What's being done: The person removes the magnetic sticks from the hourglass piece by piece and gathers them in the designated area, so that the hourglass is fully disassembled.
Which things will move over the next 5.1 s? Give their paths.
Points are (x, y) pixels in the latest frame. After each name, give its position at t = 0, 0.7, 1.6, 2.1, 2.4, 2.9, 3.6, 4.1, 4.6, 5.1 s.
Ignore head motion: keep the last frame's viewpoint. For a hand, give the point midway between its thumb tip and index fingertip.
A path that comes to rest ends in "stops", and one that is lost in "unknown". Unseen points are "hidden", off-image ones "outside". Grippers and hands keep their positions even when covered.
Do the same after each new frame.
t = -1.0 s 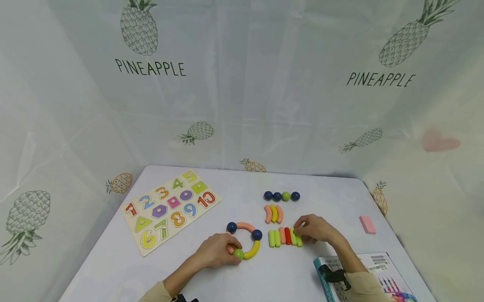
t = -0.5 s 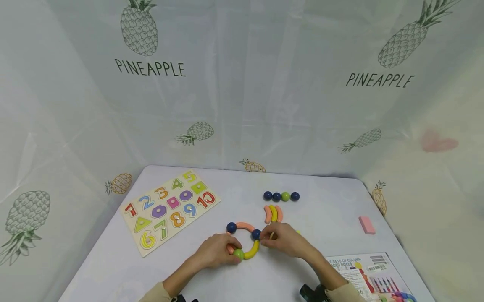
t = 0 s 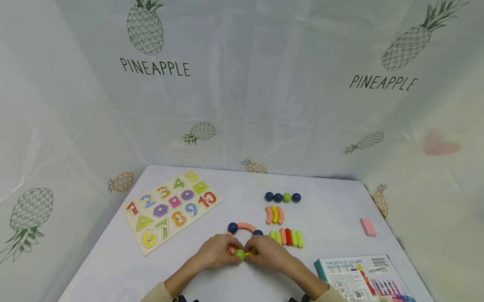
green magnetic ball: (240, 254) (238, 256) (239, 259) (244, 249) (270, 222) (306, 197) stops
left hand: (244, 261) (237, 260) (235, 258) (236, 258) (236, 258) (236, 257) (236, 256) (237, 256) (235, 234) (234, 236)
right hand: (245, 261) (241, 259) (238, 265) (244, 254) (270, 225) (309, 197) (310, 200) (312, 198) (291, 199) (248, 241)

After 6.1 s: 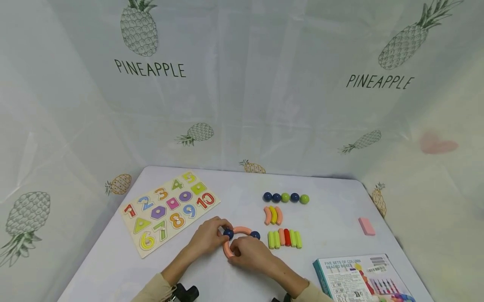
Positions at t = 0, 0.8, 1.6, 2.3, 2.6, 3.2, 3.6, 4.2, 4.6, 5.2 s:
pink curved magnetic stick: (227, 249) (235, 244) (284, 210) (289, 209) (288, 212) (285, 215) stops
dark blue magnetic ball: (228, 234) (228, 233) (228, 233) (228, 234) (228, 234) (228, 236) (221, 243) (223, 249) (227, 255) (234, 254)
pink curved magnetic stick: (243, 229) (242, 229) (242, 229) (241, 230) (241, 230) (241, 231) (233, 233) (235, 236) (228, 236) (229, 241)
dark blue magnetic ball: (255, 236) hidden (254, 237) (254, 238) (254, 237) (254, 237) (247, 236) (247, 235) (238, 228) (237, 227)
yellow curved magnetic stick: hidden (251, 260) (255, 254) (255, 255) (255, 255) (257, 255) (254, 252) (257, 249) (250, 230) (251, 227)
left hand: (231, 237) (230, 237) (231, 237) (231, 237) (231, 237) (230, 240) (222, 247) (232, 244) stops
right hand: (230, 262) (242, 254) (289, 210) (293, 209) (292, 214) (290, 220) (291, 214) (253, 231) (231, 257) (231, 261)

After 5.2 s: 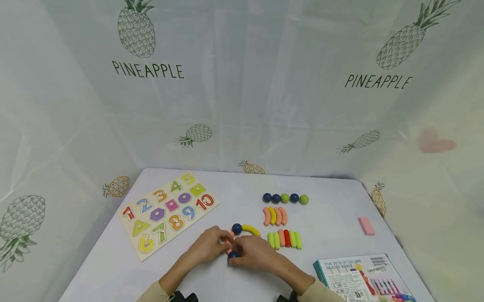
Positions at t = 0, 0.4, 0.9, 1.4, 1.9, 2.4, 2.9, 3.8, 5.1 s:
dark blue magnetic ball: (234, 256) (237, 255) (240, 257) (245, 249) (275, 210) (314, 196) (314, 199) (316, 198) (316, 205)
pink curved magnetic stick: (228, 242) (228, 243) (229, 243) (229, 243) (229, 244) (228, 243) (227, 244) (228, 243) (231, 252)
dark blue magnetic ball: (237, 228) (232, 227) (232, 227) (232, 227) (232, 228) (232, 228) (231, 227) (231, 228) (227, 237)
yellow curved magnetic stick: (251, 229) (246, 224) (246, 223) (246, 223) (245, 223) (246, 224) (245, 223) (245, 223) (236, 224)
right hand: (231, 263) (235, 261) (238, 264) (243, 255) (276, 213) (316, 197) (318, 200) (315, 193) (234, 255)

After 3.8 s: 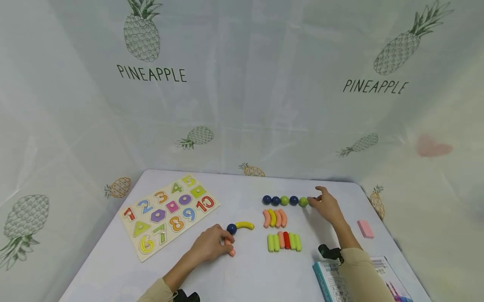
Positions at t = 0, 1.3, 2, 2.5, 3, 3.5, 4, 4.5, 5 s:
pink curved magnetic stick: (228, 244) (231, 253) (234, 252) (241, 246) (282, 211) (290, 214) stops
dark blue magnetic ball: (231, 229) (228, 238) (227, 239) (226, 237) (226, 237) (226, 238) (226, 240) (231, 243) (233, 247)
yellow curved magnetic stick: (245, 224) (236, 225) (231, 224) (229, 222) (230, 224) (231, 225) (237, 229) (245, 236) (246, 240)
left hand: (234, 251) (234, 243) stops
right hand: (315, 195) (234, 256) (235, 263) (239, 250) (279, 209) (289, 213) (291, 215) (250, 241) (245, 246)

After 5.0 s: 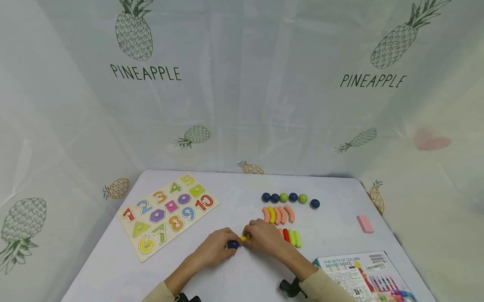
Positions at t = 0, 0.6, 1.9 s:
dark blue magnetic ball: (233, 245) (219, 223) (254, 195)
yellow curved magnetic stick: (245, 238) (257, 216) (262, 216)
left hand: (240, 252) (224, 225) (258, 198)
right hand: (244, 244) (259, 221) (262, 214)

